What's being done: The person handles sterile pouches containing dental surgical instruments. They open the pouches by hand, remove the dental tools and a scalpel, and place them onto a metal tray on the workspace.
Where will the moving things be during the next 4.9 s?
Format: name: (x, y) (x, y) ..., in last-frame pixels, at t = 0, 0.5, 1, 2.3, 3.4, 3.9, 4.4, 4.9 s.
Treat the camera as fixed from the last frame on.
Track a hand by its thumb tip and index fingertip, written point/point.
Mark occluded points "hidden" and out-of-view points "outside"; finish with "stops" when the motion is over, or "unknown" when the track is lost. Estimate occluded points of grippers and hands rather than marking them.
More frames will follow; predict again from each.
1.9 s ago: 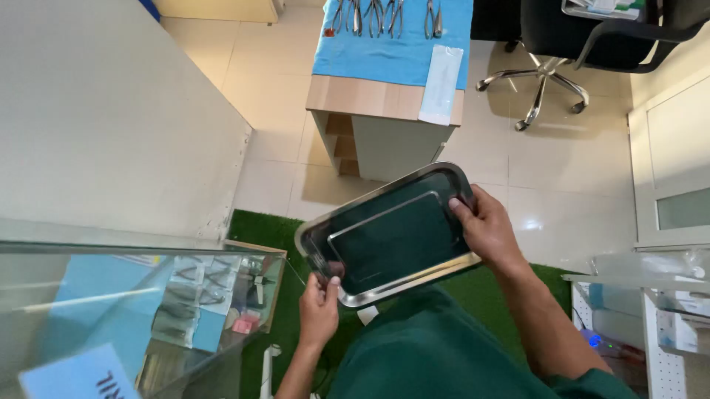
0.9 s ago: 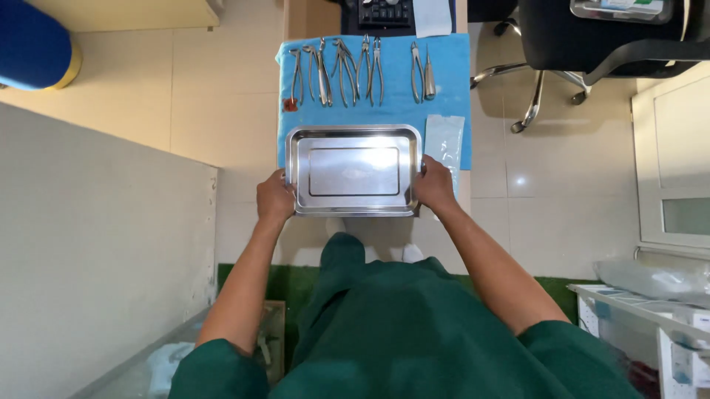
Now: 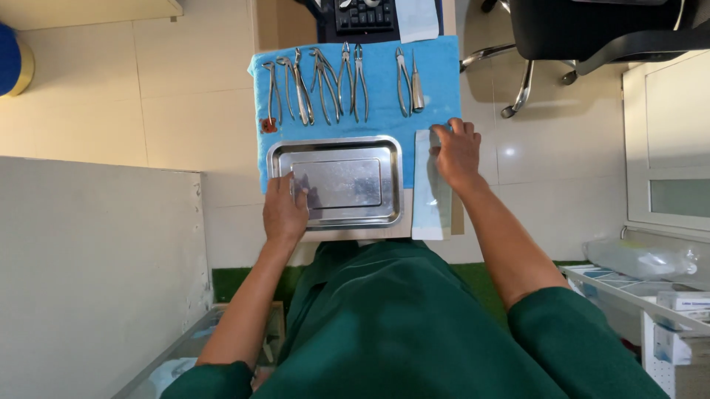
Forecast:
white sterilization pouch: (432, 184) (430, 183) (431, 182) (411, 170) (381, 59) (344, 75) (372, 83) (372, 96)
left hand: (302, 191)/(290, 174) (321, 191)/(316, 178) (324, 190)/(319, 177) (414, 77)/(425, 109) (394, 144)/(403, 138) (394, 160)/(395, 143) (393, 161)/(390, 151) (397, 167)/(375, 151)
right hand: (436, 148)/(435, 127) (432, 145)/(432, 129) (437, 140)/(434, 134) (446, 106)/(441, 105) (433, 142)/(435, 134) (409, 176)/(412, 158) (410, 192)/(409, 187) (409, 197)/(409, 195)

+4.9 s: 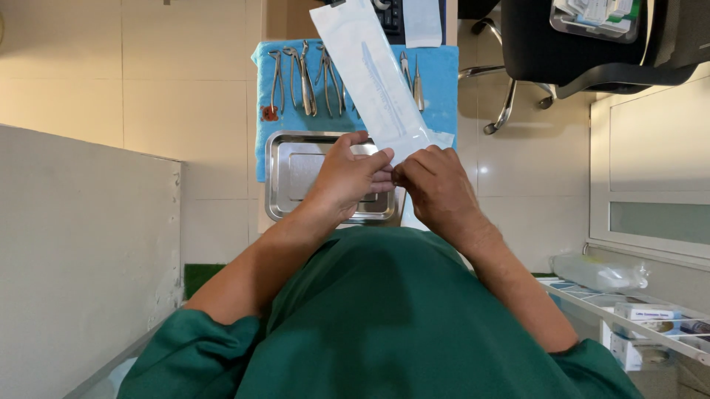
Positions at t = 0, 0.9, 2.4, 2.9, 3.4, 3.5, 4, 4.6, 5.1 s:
white sterilization pouch: (372, 80) (381, 96) (362, 87) (347, 118) (341, 120) (330, 116) (298, 135) (317, 163) (330, 123)
white paper backing strip: hidden hidden hidden hidden (393, 191) (404, 187) (446, 108) outside outside
left hand: (390, 152)/(368, 138) (394, 161)/(373, 139) (368, 166)/(369, 152) (364, 179)/(365, 172) (351, 187)/(352, 176) (342, 185)/(345, 177) (319, 192)/(322, 180) (329, 210)/(333, 202) (340, 181)/(342, 175)
right hand: (399, 180)/(400, 178) (401, 189)/(404, 182) (417, 188)/(409, 183) (383, 207)/(371, 203) (399, 195)/(398, 193) (420, 180)/(421, 181) (450, 103)/(453, 100) outside (410, 100)/(404, 93)

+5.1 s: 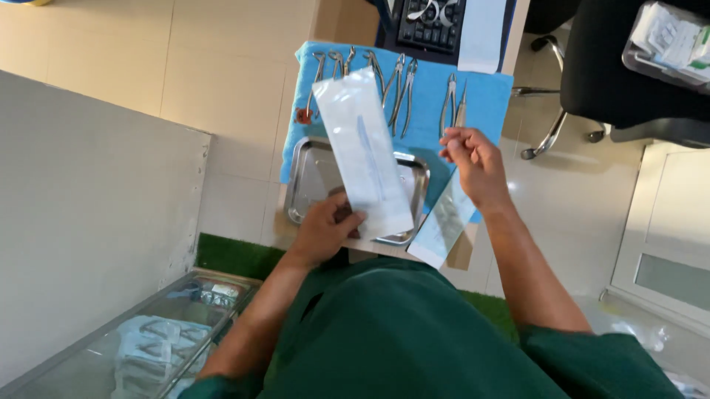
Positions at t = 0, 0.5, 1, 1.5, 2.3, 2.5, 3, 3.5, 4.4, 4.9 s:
white sterilization pouch: (363, 153) (446, 170) (483, 182) (477, 161) (472, 136) (478, 137) (471, 139) (491, 145) (485, 133) (461, 129)
left hand: (362, 216)/(365, 208) (414, 232)/(423, 217) (430, 259)/(439, 206) (431, 251)/(428, 197) (444, 229)/(442, 191) (430, 195)/(443, 177) (436, 190)/(445, 174) (450, 194)/(457, 179) (459, 218)/(463, 176) (432, 222)/(442, 168)
right hand: (451, 144)/(447, 134) (445, 269)/(446, 254) (460, 274)/(470, 264) (459, 254)/(463, 243) (463, 240)/(469, 230) (463, 238)/(467, 232) (462, 242)/(482, 227) (462, 232)/(476, 237) (465, 225)/(480, 231) (509, 216)/(526, 194)

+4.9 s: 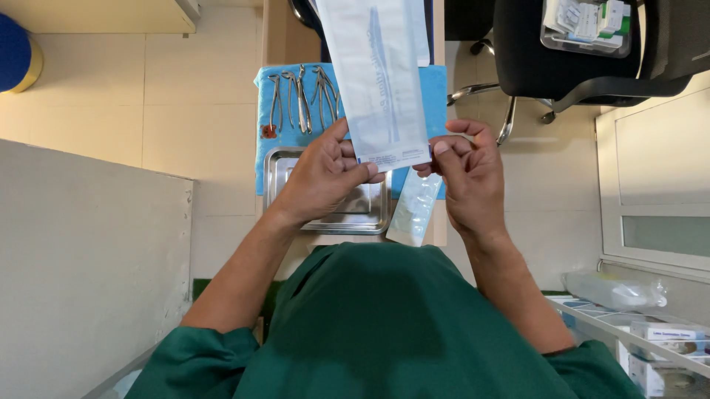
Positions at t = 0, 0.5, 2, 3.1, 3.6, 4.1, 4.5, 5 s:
white sterilization pouch: (378, 78) (365, 86) (315, 157) (307, 153) (321, 169) (351, 174) (376, 165) (389, 137)
left hand: (374, 165)/(375, 119) (371, 173)/(371, 146) (311, 141)/(306, 127) (312, 135)/(309, 108) (315, 130)/(318, 154) (344, 143)/(345, 142) (367, 132)/(366, 132) (377, 125)/(377, 128)
right hand: (439, 145)/(450, 125) (413, 169)/(423, 144) (360, 163)/(363, 158) (309, 103)/(306, 95) (324, 133)/(317, 131) (355, 147)/(346, 137) (393, 143)/(375, 131) (392, 135)/(388, 113)

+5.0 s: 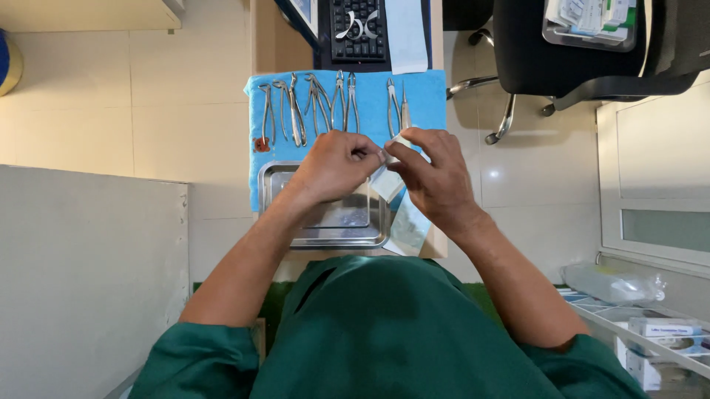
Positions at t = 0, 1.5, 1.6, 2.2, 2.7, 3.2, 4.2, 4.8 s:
white sterilization pouch: (390, 172) (364, 184) (361, 169) (354, 187) (351, 186) (346, 183) (345, 170) (350, 162)
steel dental elevator: (405, 112) (405, 112) (405, 112) (405, 112) (405, 112) (405, 112) (413, 109) (375, 76)
left hand: (378, 159)/(378, 159) (400, 141)/(394, 122) (393, 166)/(388, 123) (376, 167)/(381, 137) (369, 169)/(375, 140) (359, 170)/(365, 148) (353, 147)/(339, 136) (362, 144)/(347, 123)
right hand: (394, 170)/(390, 151) (396, 160)/(394, 146) (405, 148)/(406, 144) (394, 155)/(399, 152) (397, 154)/(384, 150) (385, 159)/(373, 154) (410, 112)/(420, 103) (369, 91)/(376, 71)

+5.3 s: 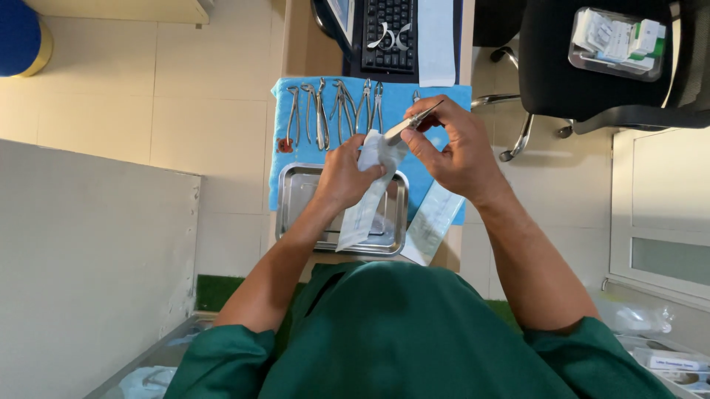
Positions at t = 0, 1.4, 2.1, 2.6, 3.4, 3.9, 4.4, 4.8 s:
white sterilization pouch: (369, 188) (379, 210) (386, 198) (401, 174) (420, 162) (434, 153) (398, 127) (380, 182)
steel dental elevator: (410, 122) (430, 125) (411, 146) (399, 170) (411, 171) (422, 169) (396, 145) (380, 192)
left hand: (383, 169)/(372, 146) (405, 160)/(406, 168) (401, 142)/(414, 149) (401, 126)/(416, 137) (398, 174)/(399, 182) (407, 177)/(417, 175) (384, 158)/(393, 148) (375, 198)/(381, 191)
right hand: (405, 134)/(411, 117) (428, 136)/(463, 69) (421, 132)/(433, 94) (422, 140)/(427, 122) (446, 137)/(453, 134) (474, 98)/(478, 93) (409, 163)/(413, 164) (390, 219)/(392, 206)

